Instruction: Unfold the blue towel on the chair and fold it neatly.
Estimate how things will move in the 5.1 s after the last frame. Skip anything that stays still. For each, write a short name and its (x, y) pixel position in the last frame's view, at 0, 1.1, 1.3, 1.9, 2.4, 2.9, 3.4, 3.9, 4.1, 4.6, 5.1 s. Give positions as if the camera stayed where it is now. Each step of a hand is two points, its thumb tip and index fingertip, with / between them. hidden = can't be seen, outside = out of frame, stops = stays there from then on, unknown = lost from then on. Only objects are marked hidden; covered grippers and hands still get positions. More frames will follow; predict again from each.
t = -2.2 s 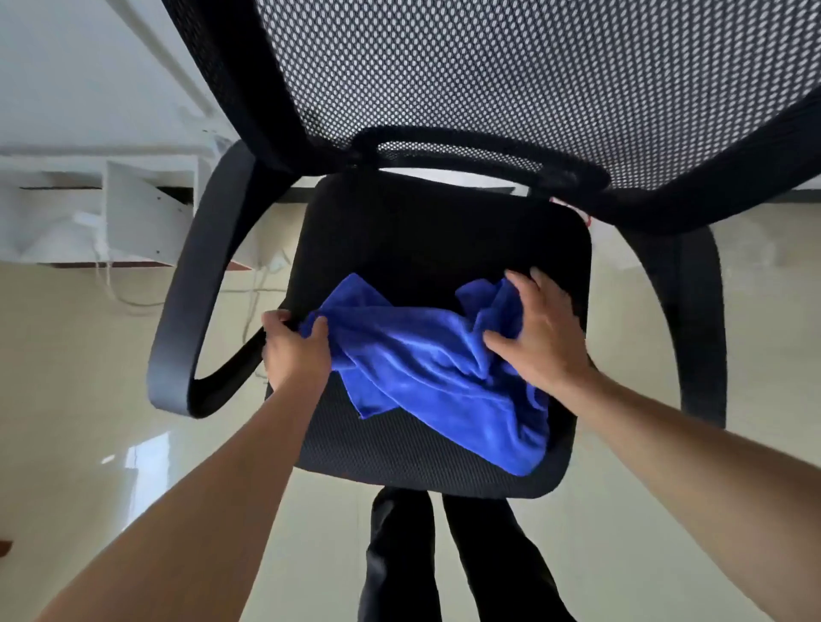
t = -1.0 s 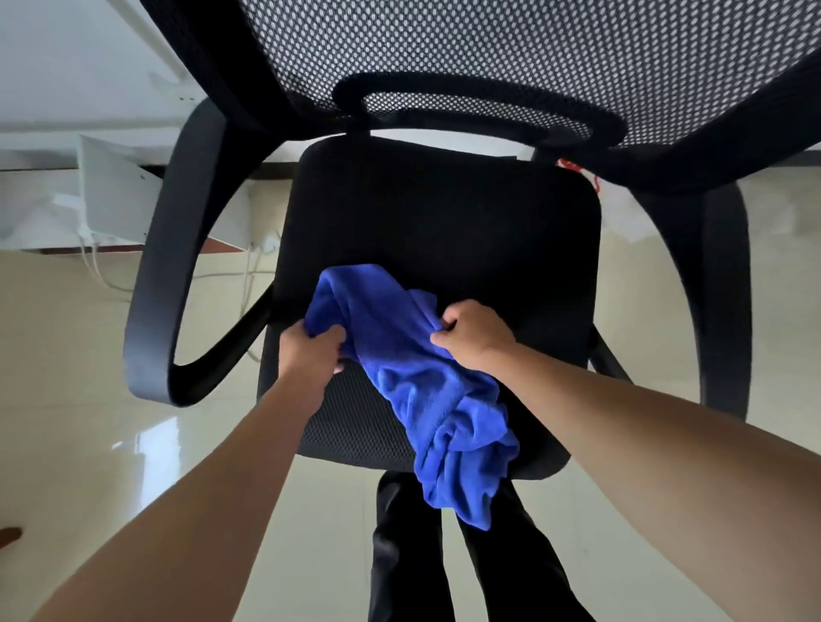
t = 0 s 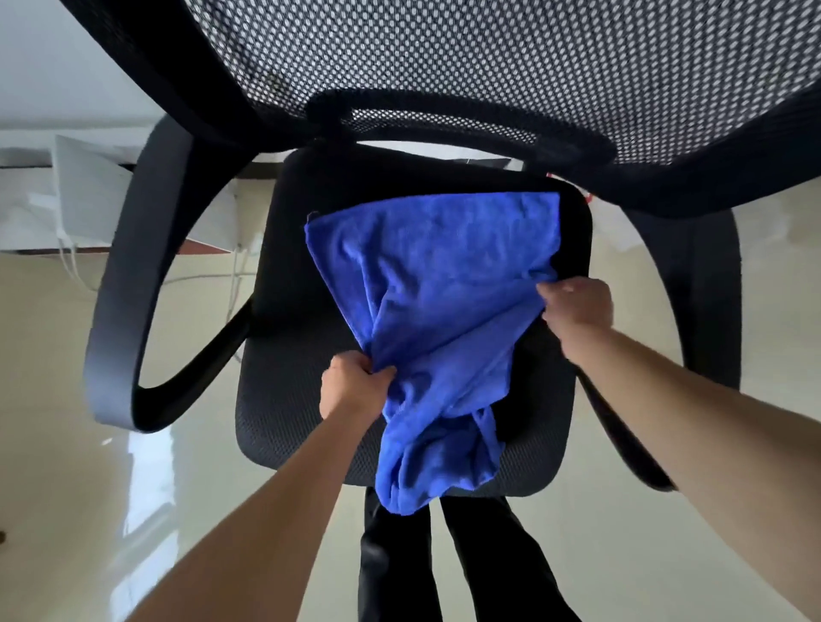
blue towel: (436, 314) (425, 316) (424, 318) (417, 318) (427, 319) (439, 332) (436, 337) (441, 324) (445, 324) (440, 326) (430, 320)
left hand: (390, 369)/(377, 382) (345, 327)/(333, 356) (355, 376)/(345, 388) (280, 363)/(276, 369) (399, 353)/(398, 311) (407, 375)/(392, 314) (340, 208)/(325, 215) (341, 219)/(308, 216) (358, 298)/(327, 299) (336, 285)/(305, 277) (318, 170)/(305, 174)
right hand: (534, 282)/(536, 300) (447, 327)/(452, 307) (446, 323)/(454, 304) (446, 322)/(455, 307) (485, 379)/(488, 401) (531, 399)/(560, 376) (502, 249)/(510, 217) (596, 224)/(590, 233) (560, 242)/(581, 232) (484, 317)/(495, 273) (483, 319)/(503, 270)

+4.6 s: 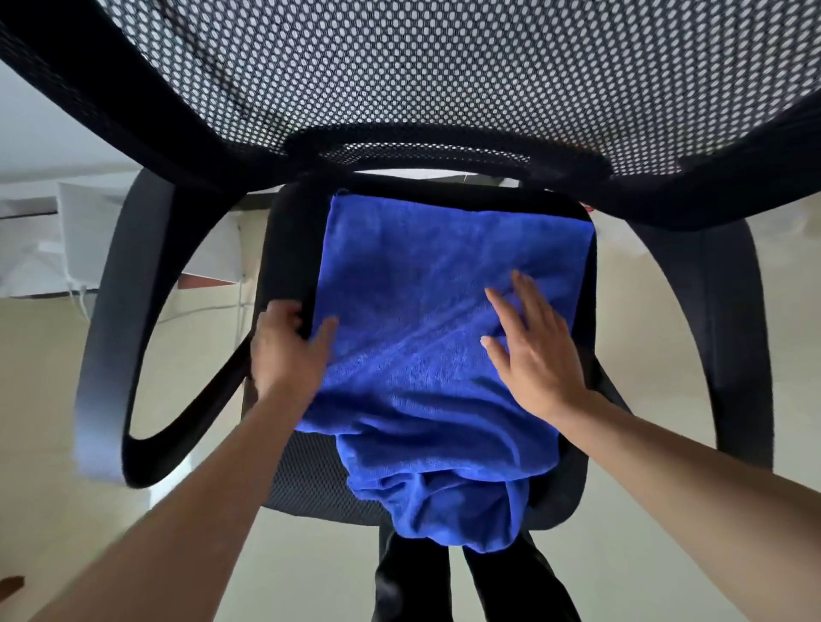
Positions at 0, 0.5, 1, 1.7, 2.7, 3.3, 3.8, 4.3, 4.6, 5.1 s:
blue towel: (443, 353) (432, 347) (438, 353) (437, 352) (430, 408) (432, 381) (437, 365) (436, 355) (433, 354) (432, 348)
left hand: (332, 318)/(301, 311) (309, 202)/(296, 206) (379, 291)/(360, 248) (360, 295)/(349, 258) (353, 495)/(355, 471) (341, 439)/(339, 457) (386, 441)/(388, 442) (418, 429)/(415, 428) (348, 374)/(356, 367) (313, 418)/(300, 380)
right hand: (489, 340)/(497, 294) (488, 342)/(505, 289) (511, 263)/(535, 223) (509, 345)/(525, 309) (565, 534)/(552, 556) (535, 453)/(531, 451) (575, 428)/(567, 429) (532, 419)/(524, 431) (512, 404)/(509, 410) (470, 406)/(467, 424)

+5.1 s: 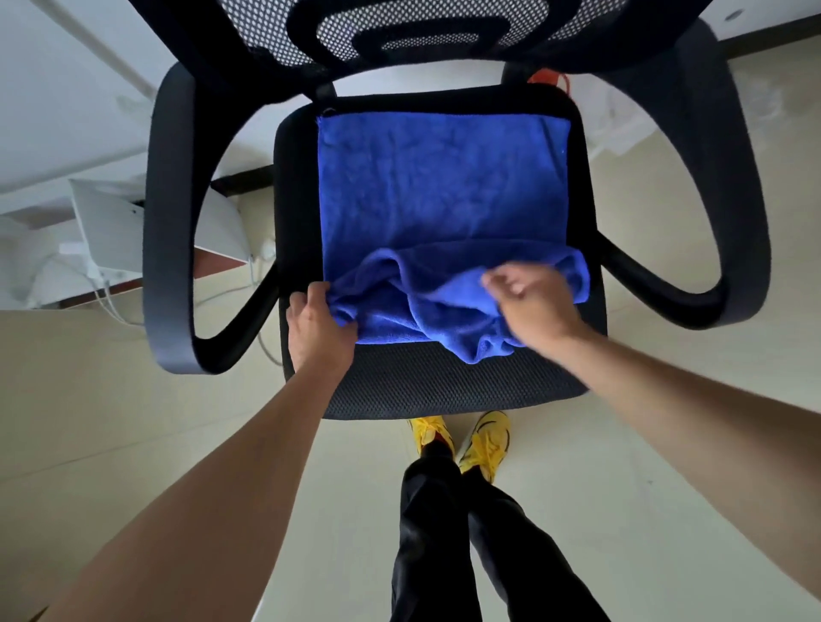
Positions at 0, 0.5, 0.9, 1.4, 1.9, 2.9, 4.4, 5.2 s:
blue towel: (445, 231) (449, 231) (444, 236) (446, 244) (444, 299) (445, 506) (463, 333) (443, 276)
left hand: (348, 323)/(329, 293) (334, 303)/(327, 295) (381, 327)/(387, 352) (419, 372)/(411, 375) (352, 512)/(355, 499) outside (277, 270)/(287, 266) (315, 174)/(319, 182)
right hand: (490, 272)/(490, 292) (607, 162)/(600, 191) (504, 336)/(497, 346) (563, 314)/(566, 311) (549, 425)/(549, 413) outside (629, 247)/(651, 290) (565, 162)/(565, 188)

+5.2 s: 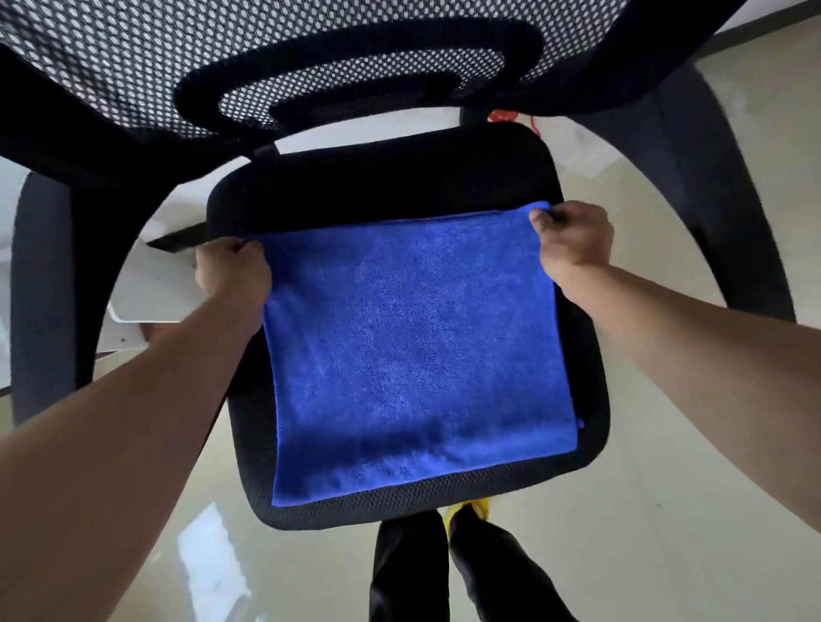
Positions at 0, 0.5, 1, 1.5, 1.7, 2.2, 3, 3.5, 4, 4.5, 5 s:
blue towel: (417, 349) (416, 344) (416, 349) (413, 351) (415, 346) (425, 307) (416, 314) (418, 321) (421, 332) (421, 341) (419, 340)
left hand: (257, 248)/(263, 257) (248, 234)/(249, 244) (296, 343)/(271, 352) (277, 275)/(263, 284) (296, 251)/(276, 250) (278, 185)/(249, 183) (307, 419)/(293, 429) (292, 365)/(283, 380) (311, 461)/(302, 468) (296, 476)/(292, 494) (297, 502)/(290, 516)
right hand: (540, 208)/(543, 238) (543, 201)/(546, 214) (524, 314)/(542, 327) (550, 245)/(564, 256) (511, 209)/(538, 223) (570, 153)/(580, 168) (551, 393)/(568, 416) (548, 328)/(564, 353) (580, 378)/(580, 398) (579, 400)/(581, 400) (567, 461)/(580, 457)

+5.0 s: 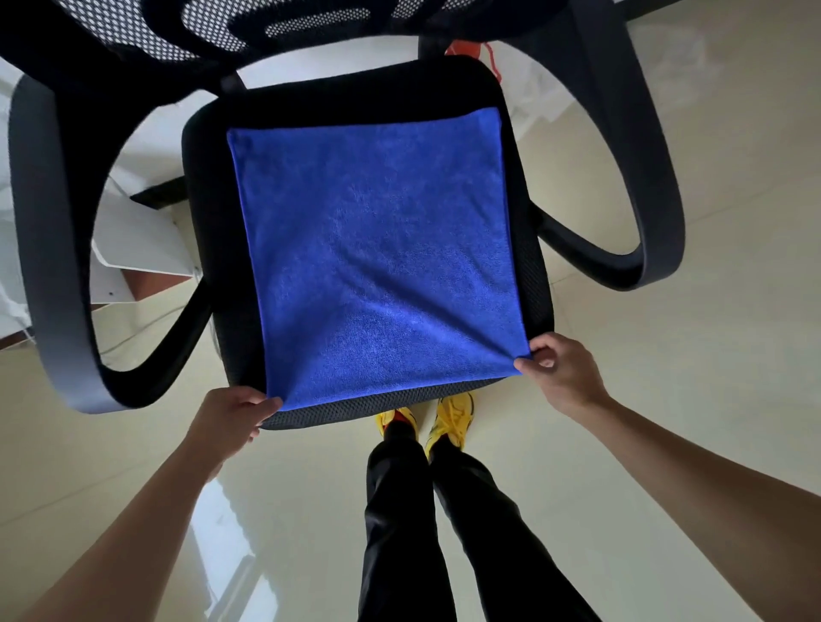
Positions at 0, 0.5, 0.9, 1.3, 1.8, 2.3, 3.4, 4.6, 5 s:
blue towel: (382, 259) (382, 259) (381, 260) (383, 261) (384, 261) (387, 264) (384, 261) (382, 211) (376, 207)
left hand: (280, 403)/(274, 414) (282, 393)/(265, 409) (313, 347)/(310, 343) (315, 304)/(318, 299) (299, 184)/(301, 157) (309, 188)/(280, 147) (302, 409)/(297, 411) (236, 173)/(242, 173) (309, 179)/(322, 165)
right hand: (515, 361)/(526, 357) (506, 344)/(523, 351) (455, 321)/(452, 310) (480, 267)/(474, 257) (447, 162)/(437, 142) (468, 148)/(491, 111) (509, 362)/(515, 365) (498, 129)/(497, 136) (409, 163)/(396, 150)

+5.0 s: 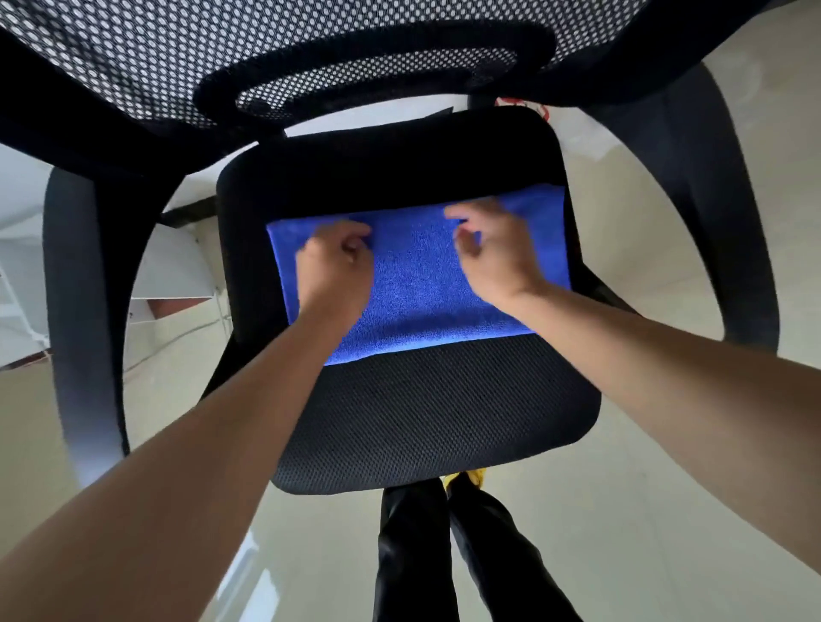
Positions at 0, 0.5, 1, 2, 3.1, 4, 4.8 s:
blue towel: (421, 272) (425, 274) (426, 279) (433, 341) (357, 343) (360, 346) (445, 341)
left hand: (353, 244)/(366, 227) (404, 324)/(416, 314) (323, 359)/(325, 370) (338, 355)/(335, 311) (201, 365)/(197, 342) (332, 375)/(309, 317) (358, 369)/(360, 351)
right hand: (461, 230)/(446, 213) (451, 310)/(442, 310) (562, 318)/(558, 326) (535, 294)/(557, 315) (272, 349)/(304, 314) (393, 421)/(392, 416) (493, 337)/(510, 330)

